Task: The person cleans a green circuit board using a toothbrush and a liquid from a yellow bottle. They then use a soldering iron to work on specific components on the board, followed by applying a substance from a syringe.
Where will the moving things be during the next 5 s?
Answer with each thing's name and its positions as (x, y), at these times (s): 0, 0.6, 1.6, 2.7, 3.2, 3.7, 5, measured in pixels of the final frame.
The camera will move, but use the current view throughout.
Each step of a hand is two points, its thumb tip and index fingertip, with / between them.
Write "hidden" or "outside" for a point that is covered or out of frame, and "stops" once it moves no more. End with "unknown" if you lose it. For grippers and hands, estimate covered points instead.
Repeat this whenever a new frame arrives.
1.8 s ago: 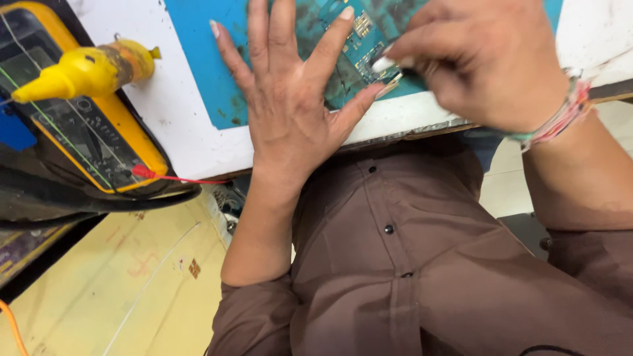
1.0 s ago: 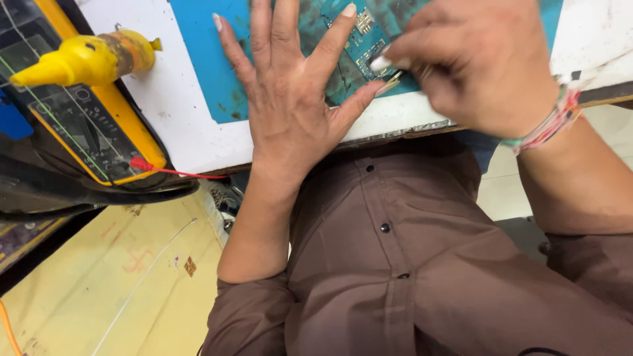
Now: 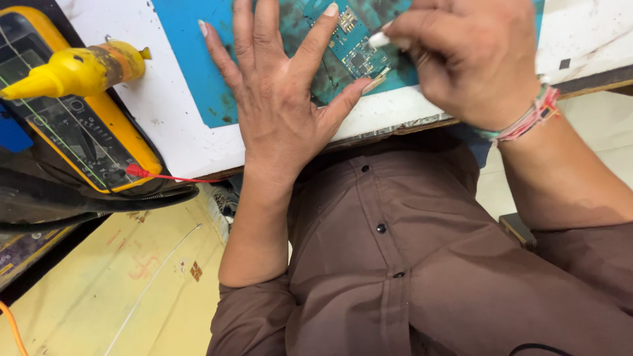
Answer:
red and white toothbrush: (460, 57) (502, 18) (455, 84) (449, 73) (481, 11) (458, 10) hidden
right hand: (416, 51)/(391, 46) (452, 25)/(436, 18) (391, 64)/(380, 56) (376, 58)/(370, 49) (415, 37)/(394, 36) (420, 33)/(391, 31) unknown

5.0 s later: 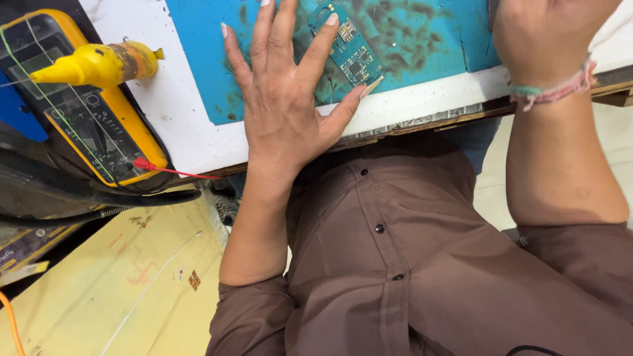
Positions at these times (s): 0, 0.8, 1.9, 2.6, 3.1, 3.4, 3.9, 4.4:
green circuit board: (348, 47) (351, 45) (354, 31) (364, 37) (361, 38) (362, 38) (363, 38) (365, 30)
metal tweezers: hidden hidden (491, 30) (457, 52) (427, 54) (429, 55) (455, 49) (422, 57)
left hand: (368, 88)/(333, 22) (369, 88)/(329, 17) (355, 80)/(323, 24) (336, 76)/(335, 38) (336, 73)/(334, 51) (334, 72)/(331, 53) (335, 72)/(336, 55) (337, 76)/(340, 54)

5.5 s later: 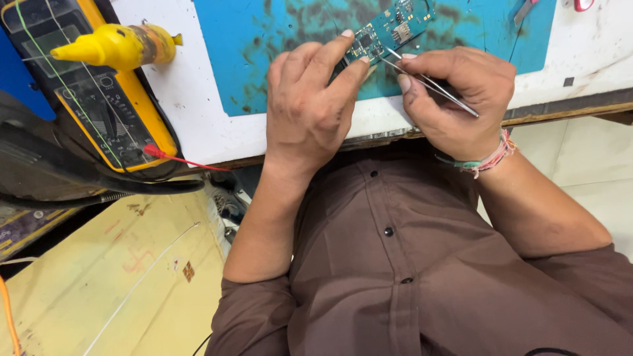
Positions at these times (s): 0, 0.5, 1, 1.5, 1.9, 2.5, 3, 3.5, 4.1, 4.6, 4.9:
green circuit board: (388, 33) (387, 36) (384, 39) (383, 45) (378, 44) (376, 48) (376, 50) stops
metal tweezers: (431, 84) (428, 88) (438, 83) (453, 83) (446, 84) (442, 85) (443, 85) (446, 83) (442, 84) (443, 84) (449, 83)
left hand: (356, 81)/(362, 62) (357, 82)/(364, 62) (359, 80)/(361, 57) (374, 102)/(371, 60) stops
right hand: (405, 81)/(407, 65) (407, 80)/(409, 67) (414, 71)/(421, 55) (431, 69)/(442, 55) (423, 74)/(432, 72) (421, 76)/(429, 75) (422, 74)/(431, 76) (426, 71)/(432, 72) (423, 73)/(430, 74) (420, 73)/(429, 75) (426, 71)/(436, 73)

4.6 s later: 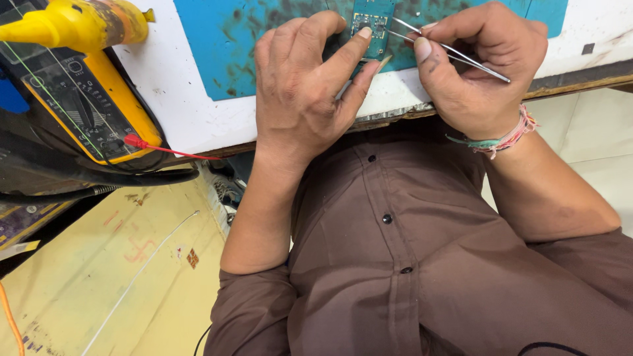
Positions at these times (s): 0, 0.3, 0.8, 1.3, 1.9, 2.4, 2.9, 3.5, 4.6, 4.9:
green circuit board: (371, 18) (371, 18) (371, 19) (372, 20) (373, 19) (372, 20) (369, 17) (366, 13) (368, 59) (367, 20)
metal tweezers: (450, 51) (457, 50) (450, 50) (449, 50) (452, 50) (449, 52) (450, 50) (456, 24) outside outside
right hand: (423, 40)/(434, 42) (431, 37)/(442, 39) (429, 38)/(436, 38) (426, 39)/(435, 39) (429, 35)/(436, 36) (428, 36)/(435, 39) (430, 37)/(435, 39) (427, 24)/outside outside (580, 3)/outside

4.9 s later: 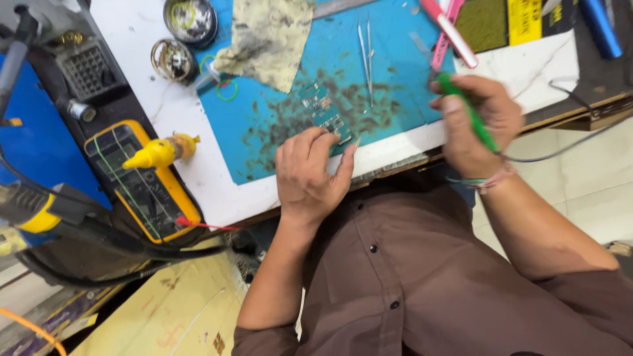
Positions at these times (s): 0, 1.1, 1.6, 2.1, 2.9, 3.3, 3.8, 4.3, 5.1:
green circuit board: (325, 113) hidden (313, 73) stops
metal tweezers: (366, 63) (329, 28) (289, 33) stops
green-handled soldering iron: (457, 95) (400, 12) (419, 19) (445, 28) (522, 40) (453, 104) (445, 110) (466, 93) (430, 117)
flat gray metal file: (341, 5) hidden hidden (402, 16) (422, 50) (413, 61) (408, 63) (408, 63) (400, 65)
left hand: (351, 151)/(336, 141) (325, 69)/(316, 79) (362, 97)/(337, 63) (371, 83)/(356, 52) (400, 80)/(393, 47) (372, 94)/(361, 80) (375, 106)/(364, 96) stops
right hand: (452, 93)/(458, 74) (391, 0)/(396, 4) unknown

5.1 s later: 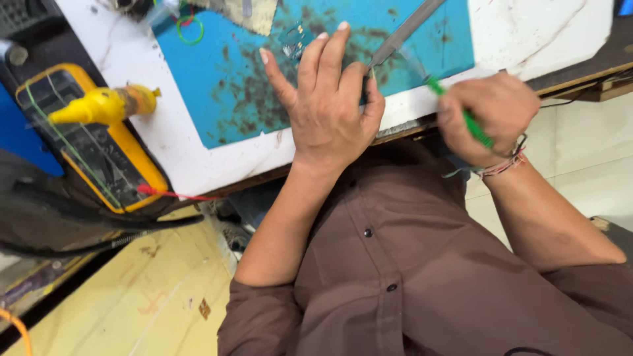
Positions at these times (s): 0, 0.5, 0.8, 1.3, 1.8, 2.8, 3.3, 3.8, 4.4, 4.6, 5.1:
green circuit board: (294, 44) (294, 44) (294, 44) (294, 44) (294, 44) (294, 44) (294, 44) (294, 44) (316, 64) (316, 66) (314, 71)
green-handled soldering iron: (443, 95) (464, 71) (480, 61) (451, 85) (449, 83) (492, 64) (472, 67) (496, 68) (514, 56) (479, 69) (394, 107)
flat gray metal file: (409, 27) (407, 31) (401, 34) (401, 34) (401, 35) (402, 36) (403, 36) (399, 36) (409, 38) stops
left hand: (372, 80)/(360, 73) (369, 82)/(359, 73) (368, 80)/(359, 72) (367, 79)/(359, 68) (369, 79)/(360, 69) (370, 79)/(362, 69) (369, 80)/(361, 71) (368, 81)/(360, 71) (341, 99)/(294, 21) (340, 102)/(294, 33) (342, 110)/(294, 41)
right hand: (452, 92)/(456, 94) (449, 97)/(437, 94) (463, 81)/(461, 72) (445, 101)/(447, 93) (439, 101)/(434, 96) (499, 61)/(491, 67) (484, 70)/(482, 61) (505, 78)/(499, 70) (553, 61)/(534, 71) (510, 75)/(492, 66) (387, 108)/(392, 96)

